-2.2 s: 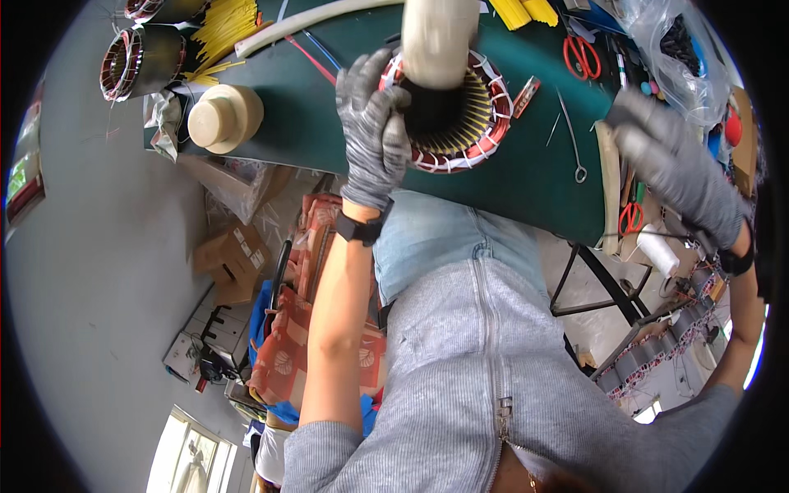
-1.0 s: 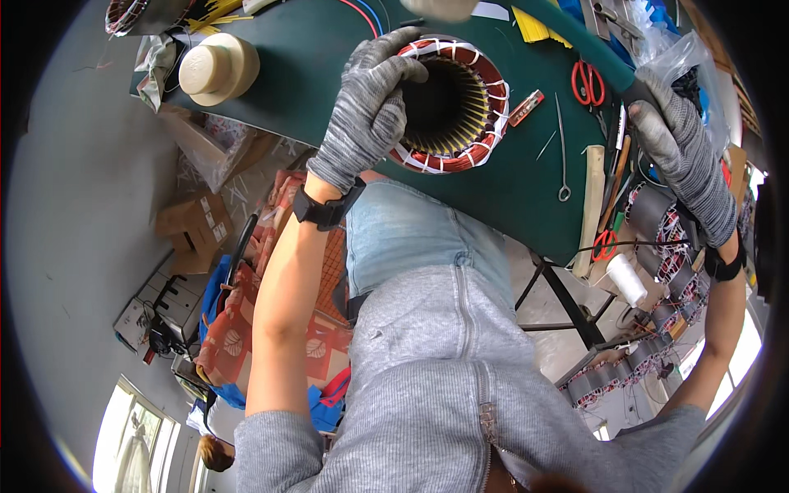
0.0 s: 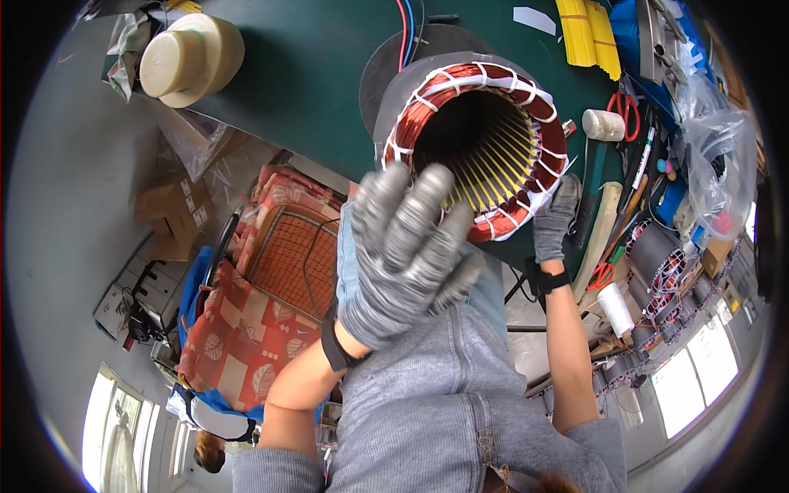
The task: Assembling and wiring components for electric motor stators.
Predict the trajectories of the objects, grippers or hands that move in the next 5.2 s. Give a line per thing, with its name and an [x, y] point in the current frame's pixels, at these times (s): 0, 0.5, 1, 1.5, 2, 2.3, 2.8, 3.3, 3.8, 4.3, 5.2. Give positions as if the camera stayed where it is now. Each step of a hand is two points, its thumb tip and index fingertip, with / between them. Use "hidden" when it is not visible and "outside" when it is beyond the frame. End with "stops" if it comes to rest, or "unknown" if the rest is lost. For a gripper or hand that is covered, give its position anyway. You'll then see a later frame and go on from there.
copper-wound motor stator: [471, 145] [473, 162] [481, 149] [485, 130] [472, 136] [468, 139] [468, 141] [476, 129] [483, 139] [467, 149] [474, 142]
dark round turntable plate: [425, 80] [425, 80] [425, 80] [425, 80] [427, 56] [424, 62] [419, 73] [413, 85] [414, 77] [431, 75] [426, 79]
left hand: [474, 259]/[467, 209] [495, 250]/[503, 216] [503, 243]/[513, 203] [504, 235]/[515, 194] [454, 223]/[460, 190] [406, 132]/[425, 41] [400, 130]/[425, 42] [492, 252]/[504, 229] [523, 239]/[523, 180] [488, 134]/[502, 141] [474, 130]/[480, 119]
right hand: [549, 187]/[551, 181] [572, 169]/[573, 161] [542, 185]/[581, 123] [536, 173]/[575, 118] [529, 124]/[544, 105] [511, 100]/[521, 62] [521, 109]/[520, 69] [540, 132]/[558, 100] [540, 138]/[563, 109] [520, 150]/[541, 114] [538, 142]/[517, 108]

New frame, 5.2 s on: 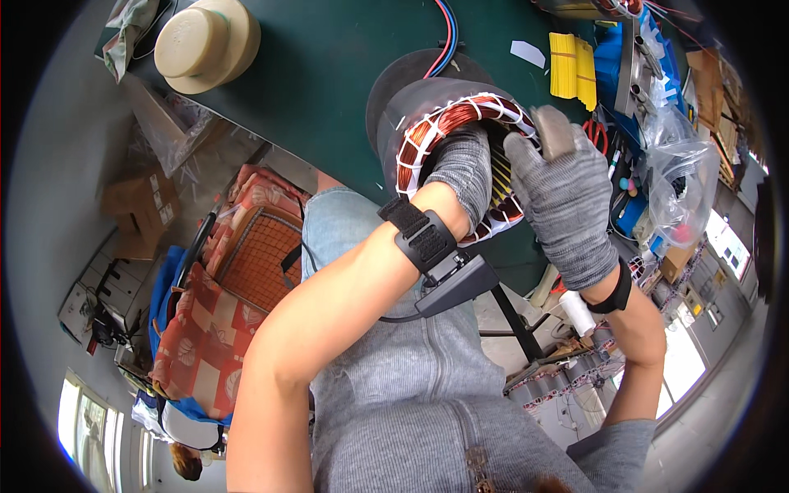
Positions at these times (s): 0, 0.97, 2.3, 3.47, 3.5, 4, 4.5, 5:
copper-wound motor stator: [464, 158] [412, 141] [464, 138] [474, 135] [494, 138] [466, 136] stops
dark metal pliers: hidden hidden [671, 222] [581, 197] [616, 221] [569, 238] hidden hidden
thin yellow slot wedge strip: hidden hidden hidden [520, 167] [551, 181] [580, 203] [588, 304] [535, 187]
left hand: [462, 146]/[467, 136] [431, 148]/[442, 131] [528, 300]/[542, 281] [505, 241]/[524, 212] [501, 236]/[518, 200] [538, 206]/[546, 167] [551, 289]/[572, 271] [527, 257]/[525, 181]
right hand: [526, 163]/[513, 134] [566, 226]/[570, 215] [682, 238]/[656, 215] [608, 220]/[600, 184] [624, 220]/[621, 184] [558, 239]/[560, 229] [589, 360]/[586, 308] [554, 258]/[548, 239]

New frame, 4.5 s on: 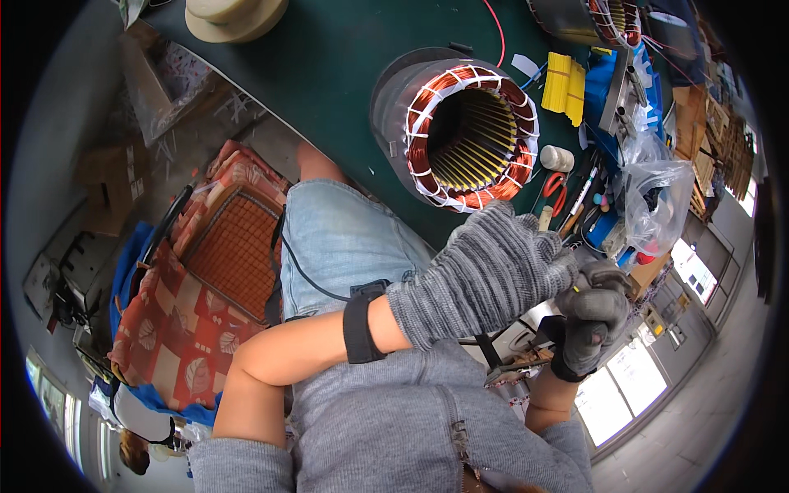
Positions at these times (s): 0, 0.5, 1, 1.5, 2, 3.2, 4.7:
copper-wound motor stator: [466, 133] [468, 134] [469, 135] [467, 137] [466, 136] [441, 122] [473, 144]
dark metal pliers: hidden hidden hidden hidden hidden [488, 212] [570, 211]
thin yellow slot wedge strip: [576, 288] [529, 182] [533, 182] [531, 184] [540, 180] hidden [520, 172]
dark round turntable plate: [425, 96] [425, 96] [425, 96] [425, 96] [425, 96] [465, 122] [431, 98]
left hand: [540, 275]/[560, 259] [516, 246]/[522, 174] [524, 242]/[526, 175] [509, 238]/[514, 173] [519, 228]/[520, 165] [501, 155]/[483, 158] [496, 248]/[531, 204]
right hand: [580, 338]/[573, 294] [544, 245]/[538, 230] [560, 229]/[551, 222] [557, 225]/[544, 220] [576, 206]/[535, 202] [476, 233]/[490, 228] [611, 206]/[576, 238]

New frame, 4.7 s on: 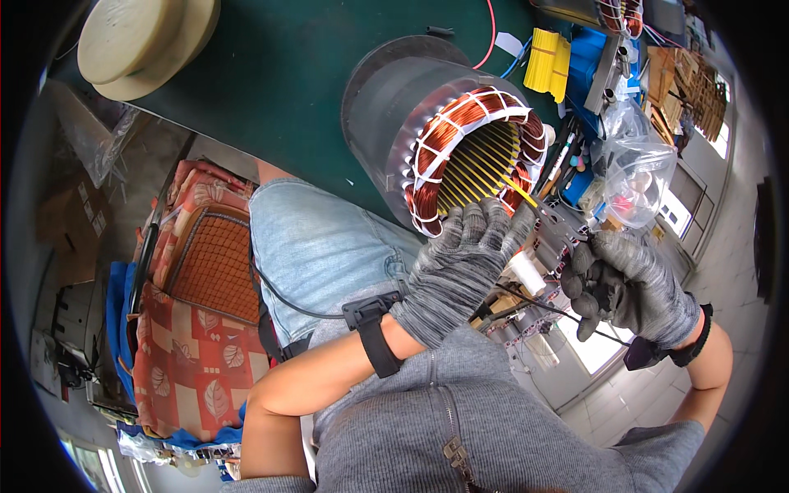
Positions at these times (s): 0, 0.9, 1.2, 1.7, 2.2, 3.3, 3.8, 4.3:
dark metal pliers: [570, 237] [539, 214] [535, 210] [537, 210] [519, 234] hidden hidden hidden
thin yellow slot wedge strip: [519, 191] [502, 188] hidden hidden hidden hidden hidden hidden
left hand: [489, 250]/[523, 208] [490, 246]/[526, 211] [492, 248]/[522, 211] [489, 249]/[522, 213] [481, 251]/[511, 212] [446, 259]/[464, 242] [411, 274]/[429, 269] [386, 265]/[402, 262]
right hand: [609, 235]/[573, 261] [577, 212]/[555, 241] [568, 207]/[540, 237] [569, 209]/[552, 239] [517, 248]/[515, 239] [498, 229]/[498, 196] [488, 222]/[497, 186] [484, 228]/[489, 192]

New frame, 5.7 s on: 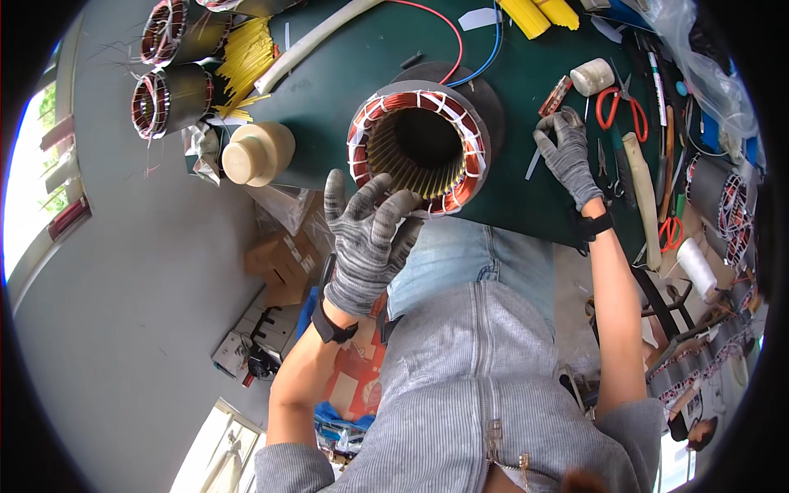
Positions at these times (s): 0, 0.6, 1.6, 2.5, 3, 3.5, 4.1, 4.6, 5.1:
large red-handled scissors: [621, 105] [621, 105] [621, 105] [518, 168] [522, 162] [541, 161] [519, 157] [515, 178] [500, 190]
dark round turntable plate: [459, 113] [459, 113] [452, 129] [450, 111] stops
left hand: [415, 218]/[414, 201] [371, 150]/[344, 114] [454, 176]/[433, 160] [385, 168]/[356, 135] [388, 166]/[360, 132] [388, 168]/[359, 135] [385, 172]/[360, 137] stops
right hand: [539, 136]/[544, 128] [522, 174]/[516, 170] [601, 145]/[612, 133] [510, 165]/[516, 132] [506, 164]/[513, 134] [529, 161]/[537, 133] [509, 164]/[510, 132] [502, 183]/[515, 153] [489, 193]/[503, 166]

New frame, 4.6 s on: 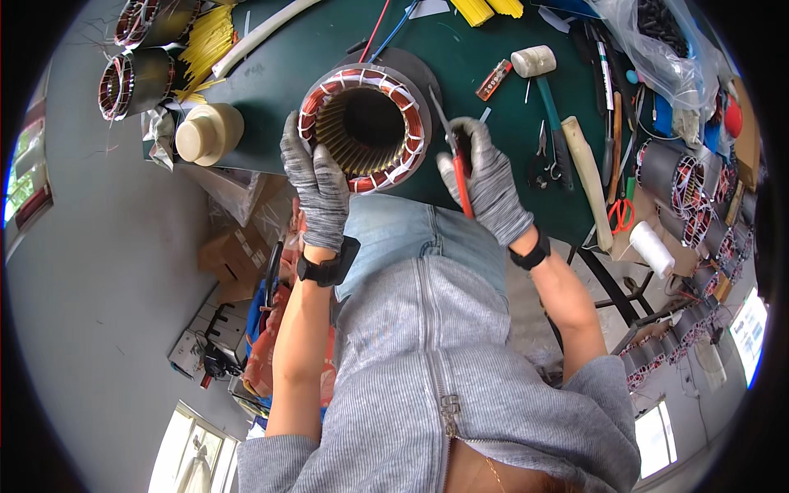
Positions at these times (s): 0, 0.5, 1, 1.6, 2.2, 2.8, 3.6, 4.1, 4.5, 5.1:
copper-wound motor stator: [364, 128] [366, 126] [375, 124] [357, 107] [384, 94] [363, 105] [370, 105] [394, 108] [393, 110] [373, 113]
white mallet with teal handle: [544, 94] [544, 94] [544, 94] [558, 10] [420, 76] [580, 111] [560, 125] stops
large red-handled scissors: [455, 154] [440, 167] [596, 107] [583, 110] stops
dark round turntable plate: [394, 91] [395, 91] [372, 83] hidden hidden hidden hidden [361, 98] [358, 98] [345, 85]
left hand: [319, 146]/[298, 114] [322, 145]/[300, 113] [331, 139]/[308, 105] [341, 129]/[318, 100] [408, 163]/[338, 125] [393, 174]/[336, 126] [435, 137]/[407, 101] [379, 151]/[327, 120] [383, 153]/[329, 121] [356, 158]/[305, 128]
right hand: [440, 156]/[454, 127] [427, 167]/[442, 140] [568, 122]/[585, 106] [608, 75]/[591, 66] [449, 65]/[454, 43] [588, 140]/[579, 146] [454, 95]/[452, 62] [443, 83]/[441, 54] [438, 82]/[439, 58] [414, 84]/[417, 63]

